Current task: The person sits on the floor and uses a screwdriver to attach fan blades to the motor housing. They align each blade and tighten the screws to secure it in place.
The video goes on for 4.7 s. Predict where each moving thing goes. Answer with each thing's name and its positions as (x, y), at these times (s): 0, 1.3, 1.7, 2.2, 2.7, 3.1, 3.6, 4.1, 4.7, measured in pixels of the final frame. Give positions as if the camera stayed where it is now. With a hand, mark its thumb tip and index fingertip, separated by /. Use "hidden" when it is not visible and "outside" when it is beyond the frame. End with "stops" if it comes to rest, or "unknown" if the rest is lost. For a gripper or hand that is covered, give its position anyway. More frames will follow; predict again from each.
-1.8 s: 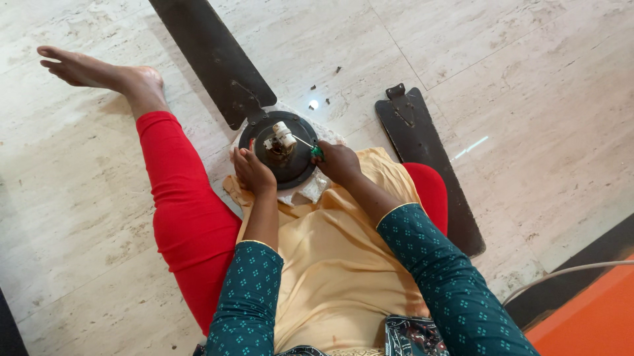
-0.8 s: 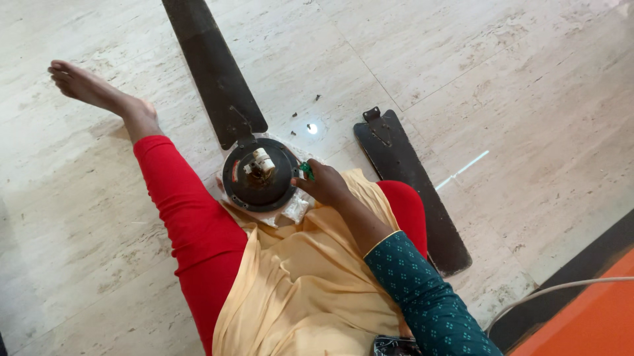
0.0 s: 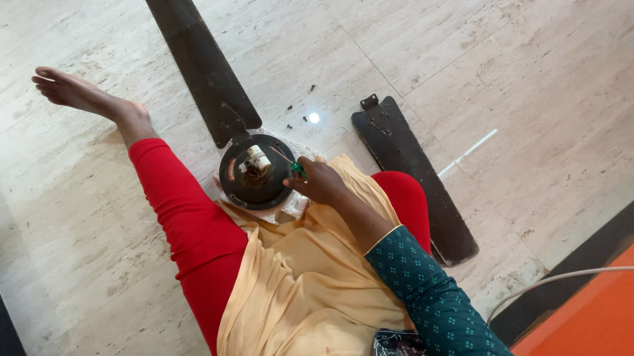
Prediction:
green-handled screwdriver: (294, 165) (288, 169) (286, 167) (287, 168) (285, 167) (288, 168) (304, 163) (422, 181) (413, 179)
left hand: (55, 75)/(16, 81) (106, 29)/(120, 44) (100, 38)/(98, 39) (79, 48)/(45, 45) (113, 13)/(116, 23) (129, 29)/(133, 31) (83, 20)/(77, 25) (72, 19)/(62, 17) (187, 239)/(153, 231)
right hand: (284, 184)/(299, 170) (282, 189)/(294, 176) (282, 186)/(294, 171) (281, 188)/(294, 175) (281, 188)/(294, 175) (283, 187)/(296, 174) (297, 183)/(308, 167) (417, 189)/(430, 177) (415, 187)/(421, 181)

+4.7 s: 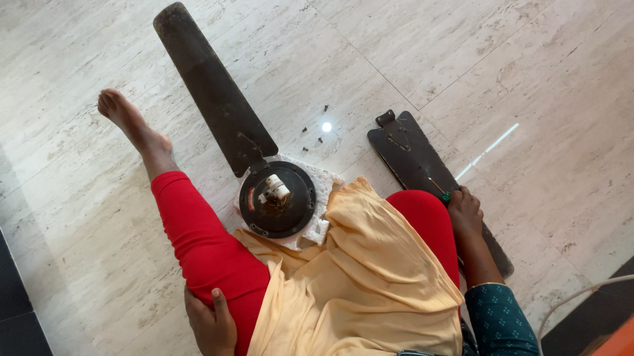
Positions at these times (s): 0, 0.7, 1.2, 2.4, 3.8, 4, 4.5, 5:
green-handled screwdriver: (444, 195) (464, 191) (515, 191) (502, 204) (488, 198) (484, 195) (501, 223) (524, 237)
dark fan blade: (439, 191) (455, 182) (519, 136) (509, 141) (472, 143) (465, 144) (479, 174) (511, 174)
left hand: (211, 272)/(185, 266) (218, 311)/(186, 297) outside (357, 250)/(357, 202) (116, 328)/(52, 336) (166, 313)/(134, 301) (364, 280)/(370, 270) (438, 290)/(430, 234)
right hand: (446, 203)/(453, 196) (439, 209)/(469, 196) (468, 193)/(522, 190) (449, 195)/(514, 196) (440, 202)/(496, 184) (435, 203)/(491, 183) (458, 219)/(519, 211) (469, 230)/(536, 226)

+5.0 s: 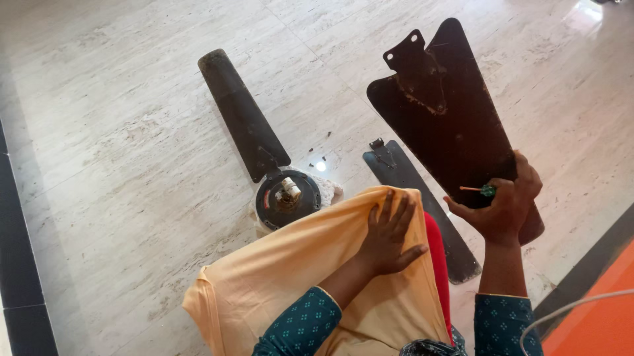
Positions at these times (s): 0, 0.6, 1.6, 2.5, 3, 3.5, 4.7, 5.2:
green-handled screwdriver: (483, 190) (455, 155) (415, 162) (325, 121) (311, 136) (321, 117) (381, 101) (344, 150)
dark fan blade: (464, 136) (446, 140) (423, 158) (394, 178) (397, 163) (394, 169) (400, 175) (403, 169)
small dark screw: (324, 158) (324, 158) (324, 158) (324, 158) (304, 139) (307, 123) stops
left hand: (424, 247)/(413, 200) (378, 257)/(365, 243) (333, 200)/(341, 201) (325, 201)/(331, 204) (326, 198)/(334, 201) (324, 196)/(331, 199) (330, 202)/(336, 203) (331, 200)/(338, 203)
right hand: (443, 193)/(489, 179) (447, 173)/(466, 148) (432, 187)/(416, 154) (328, 130)/(314, 124) (310, 147)/(310, 146) (319, 132)/(315, 128) (366, 108)/(377, 97) (351, 149)/(346, 148)

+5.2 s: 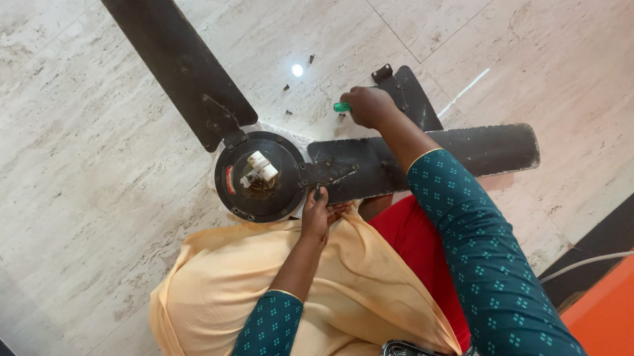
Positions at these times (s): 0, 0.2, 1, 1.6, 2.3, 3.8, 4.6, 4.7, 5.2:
green-handled screwdriver: (343, 107) (337, 118) (309, 157) (305, 168) (303, 169) (306, 164) (304, 168) (305, 169) (314, 165)
dark fan blade: (422, 159) (424, 161) (415, 163) (414, 170) (419, 170) (433, 169) (435, 170) (435, 172) (443, 173)
right hand: (352, 108)/(346, 105) (349, 115)/(344, 116) (314, 167)/(310, 159) (306, 175)/(310, 166) (308, 173)/(312, 168) (313, 168)/(313, 160) (317, 169)/(314, 165) (317, 170)/(314, 165) (317, 172)/(319, 163)

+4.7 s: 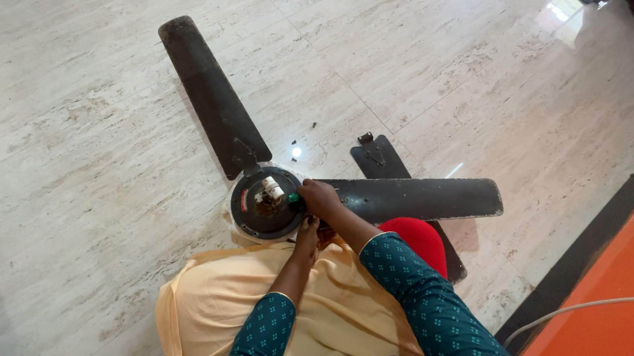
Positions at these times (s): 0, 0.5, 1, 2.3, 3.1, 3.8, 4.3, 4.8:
green-handled screwdriver: (295, 197) (303, 193) (306, 186) (306, 187) (306, 186) (305, 185) (310, 181) (313, 182)
dark fan blade: (402, 200) (409, 200) (402, 199) (399, 196) (393, 193) (395, 191) (387, 195) (389, 195)
left hand: (317, 216)/(317, 211) (319, 215)/(321, 209) (321, 218)/(322, 215) (322, 216)/(322, 212) (322, 215)/(322, 211) (323, 213)/(324, 209) (326, 213)/(327, 208) (333, 216)/(332, 212)

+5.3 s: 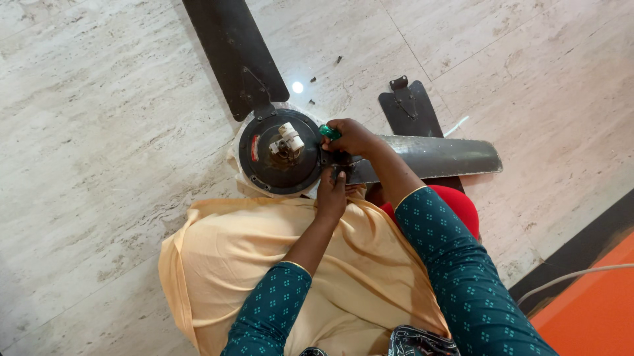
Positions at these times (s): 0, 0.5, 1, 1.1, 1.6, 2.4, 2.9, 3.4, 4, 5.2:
green-handled screwdriver: (330, 133) (324, 138) (323, 139) (322, 139) (319, 144) (329, 140) (326, 148) (333, 139) (324, 143) (326, 149)
dark fan blade: (415, 158) (415, 154) (420, 160) (421, 160) (424, 163) (425, 158) (428, 158) (424, 159) stops

